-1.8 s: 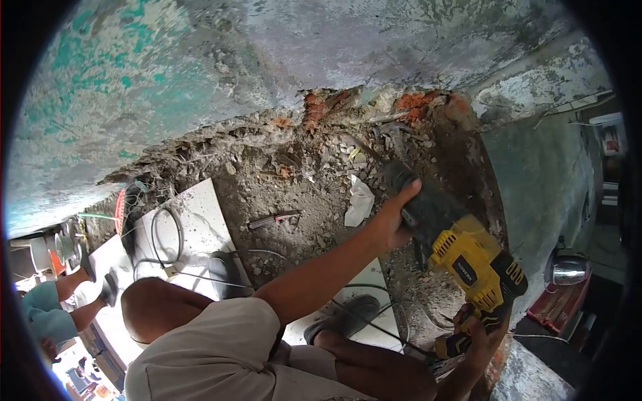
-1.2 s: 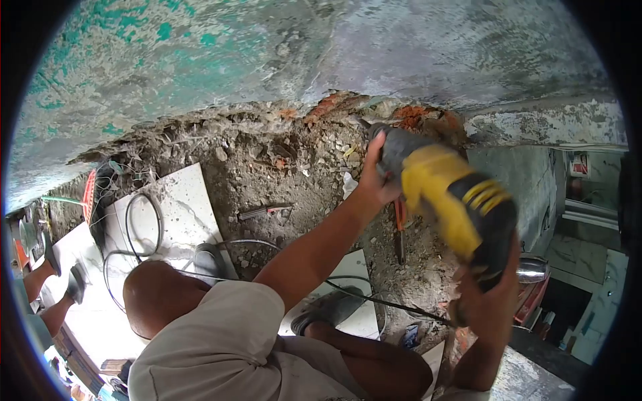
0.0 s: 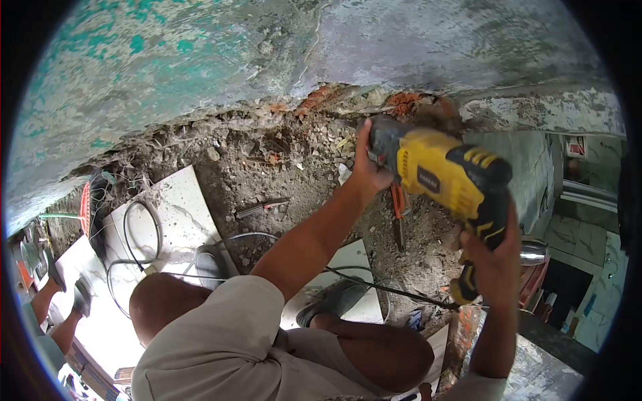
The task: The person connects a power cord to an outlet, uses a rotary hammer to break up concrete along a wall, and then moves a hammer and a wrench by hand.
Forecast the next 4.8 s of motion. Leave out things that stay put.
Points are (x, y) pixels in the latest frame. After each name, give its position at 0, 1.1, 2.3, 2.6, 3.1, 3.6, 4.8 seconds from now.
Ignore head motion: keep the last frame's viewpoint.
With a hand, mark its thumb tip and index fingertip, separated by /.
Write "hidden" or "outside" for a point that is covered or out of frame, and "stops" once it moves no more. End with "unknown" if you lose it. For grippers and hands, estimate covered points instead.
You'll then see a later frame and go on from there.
yellow and black rotary hammer: (439, 175) (450, 162) (458, 130) (459, 131) (459, 119) (457, 99) (411, 221)
left hand: (364, 121)/(404, 126) (381, 101)/(410, 111) (391, 86)/(418, 96) (390, 88)/(418, 98) (388, 85)/(416, 89) (381, 88)/(410, 84) (374, 151)/(394, 161)
right hand: (468, 235)/(494, 186) (484, 234)/(509, 192) (506, 182)/(512, 147) (505, 182)/(510, 150) (512, 164)/(509, 137) (514, 129)/(508, 118) (421, 282)/(450, 257)

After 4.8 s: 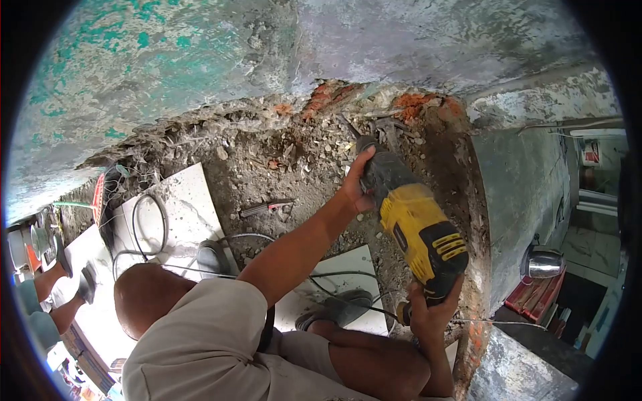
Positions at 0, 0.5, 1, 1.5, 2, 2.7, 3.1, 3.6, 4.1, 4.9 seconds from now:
yellow and black rotary hammer: (411, 219) (449, 170) (460, 125) (455, 104) (446, 90) (460, 100) (474, 221) (391, 269) (379, 249) (376, 239)
left hand: (372, 147)/(394, 158) (393, 112)/(412, 126) (399, 91)/(421, 100) (390, 81)/(412, 87) (381, 79)/(403, 78) (383, 85)/(413, 88) (418, 140)/(444, 153) (368, 203)/(378, 213) (368, 185)/(373, 197) (369, 176)/(370, 188)
right hand: (421, 286)/(453, 260) (479, 225)/(495, 196) (511, 164)/(510, 147) (509, 134)/(505, 117) (501, 113)/(496, 98) (509, 135)/(506, 105) (479, 307)/(512, 268) (398, 324)/(425, 296) (376, 306)/(404, 283) (373, 295)/(397, 277)

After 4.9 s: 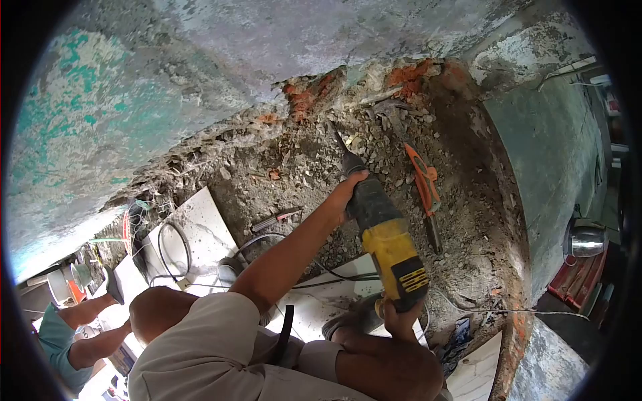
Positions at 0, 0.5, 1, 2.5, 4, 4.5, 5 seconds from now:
yellow and black rotary hammer: (386, 241) (423, 253) (414, 180) (459, 220) (458, 50) (444, 183) (428, 229)
left hand: (367, 172)/(374, 184) (387, 175)/(401, 190) (359, 111)/(383, 126) (407, 122)/(428, 143) (378, 65)/(408, 48) (373, 114)/(413, 124) (396, 136)/(419, 155)
right hand: (388, 302)/(415, 280) (430, 322)/(460, 299) (446, 258)/(480, 205) (467, 310)/(506, 275) (528, 49)/(521, 38) (476, 281)/(526, 219) (426, 324)/(478, 289)

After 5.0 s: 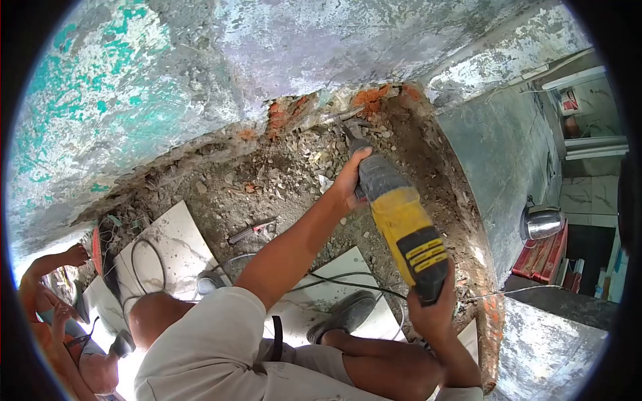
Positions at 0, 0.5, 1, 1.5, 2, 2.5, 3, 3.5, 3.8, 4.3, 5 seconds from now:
yellow and black rotary hammer: (399, 216) (388, 211) (407, 235) (411, 188) (387, 78) (388, 75) (383, 222) (352, 236) (349, 236) (346, 228) (336, 229)
left hand: (367, 146)/(385, 161) (364, 143)/(384, 159) (376, 161)/(391, 173) (369, 121)/(386, 138) (332, 96)/(356, 77) (334, 96)/(357, 79) (337, 155)/(370, 160) (334, 164)/(361, 178) (332, 168)/(358, 180) (327, 164)/(354, 175) (319, 164)/(347, 174)
right hand: (411, 293)/(449, 254) (401, 295)/(433, 256) (419, 313)/(454, 278) (434, 262)/(472, 220) (433, 99)/(439, 30) (426, 78)/(432, 31) (404, 303)/(431, 255) (375, 308)/(385, 267) (368, 308)/(376, 265) (359, 310)/(365, 260) (352, 307)/(352, 260)

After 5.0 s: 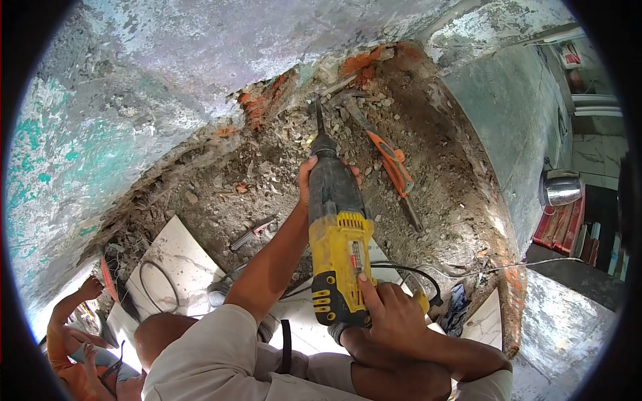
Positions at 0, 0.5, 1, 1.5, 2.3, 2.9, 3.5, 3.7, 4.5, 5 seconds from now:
yellow and black rotary hammer: (340, 236) (327, 236) (315, 232) (279, 249) (268, 259) (275, 258) (266, 236) (252, 245) (489, 281) (478, 205)
left hand: (310, 156)/(346, 162) (301, 155)/(338, 163) (324, 163)/(328, 175) (300, 196)/(302, 195) (289, 195)/(289, 199) (296, 189)/(294, 193) (297, 168)/(295, 175) (285, 180)/(284, 185) (443, 152)/(455, 169) (444, 135)/(443, 143)
right hand: (366, 320)/(362, 274) (353, 313)/(344, 274) (335, 308)/(326, 270) (285, 311)/(279, 285) (274, 338)/(273, 302) (284, 328)/(288, 299) (263, 319)/(273, 272) (250, 322)/(258, 282) (463, 379)/(488, 338) (486, 278)/(493, 253)

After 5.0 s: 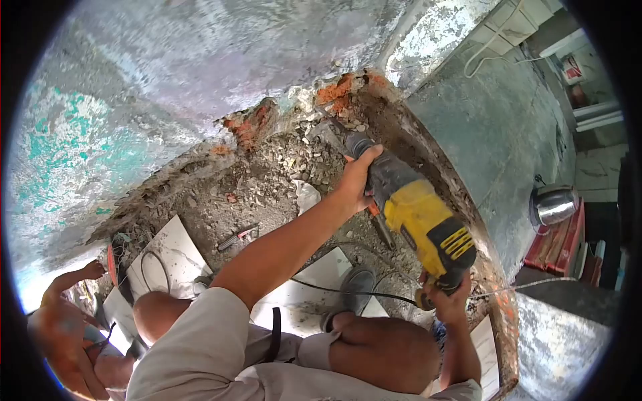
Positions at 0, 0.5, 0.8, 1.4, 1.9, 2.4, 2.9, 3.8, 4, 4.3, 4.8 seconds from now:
yellow and black rotary hammer: (416, 211) (407, 222) (405, 218) (417, 200) (428, 183) (438, 143) (450, 238) (406, 217) (408, 215) (416, 203) (440, 176)
left hand: (379, 147)/(386, 156) (382, 161)/(384, 168) (386, 159)/(381, 165) (390, 142)/(385, 153) (393, 128)/(390, 141) (392, 105)/(397, 116) (413, 178)/(410, 186) (389, 167)/(384, 170) (391, 163)/(384, 168) (396, 154)/(391, 160) (404, 136)/(402, 147)
right hand: (429, 285)/(439, 260) (413, 289)/(422, 268) (409, 277)/(414, 266) (426, 263)/(431, 249) (444, 237)/(448, 225) (474, 185)/(469, 173) (467, 289)/(466, 270) (408, 265)/(411, 257) (412, 265)/(415, 253) (430, 255)/(431, 242) (467, 220)/(462, 208)

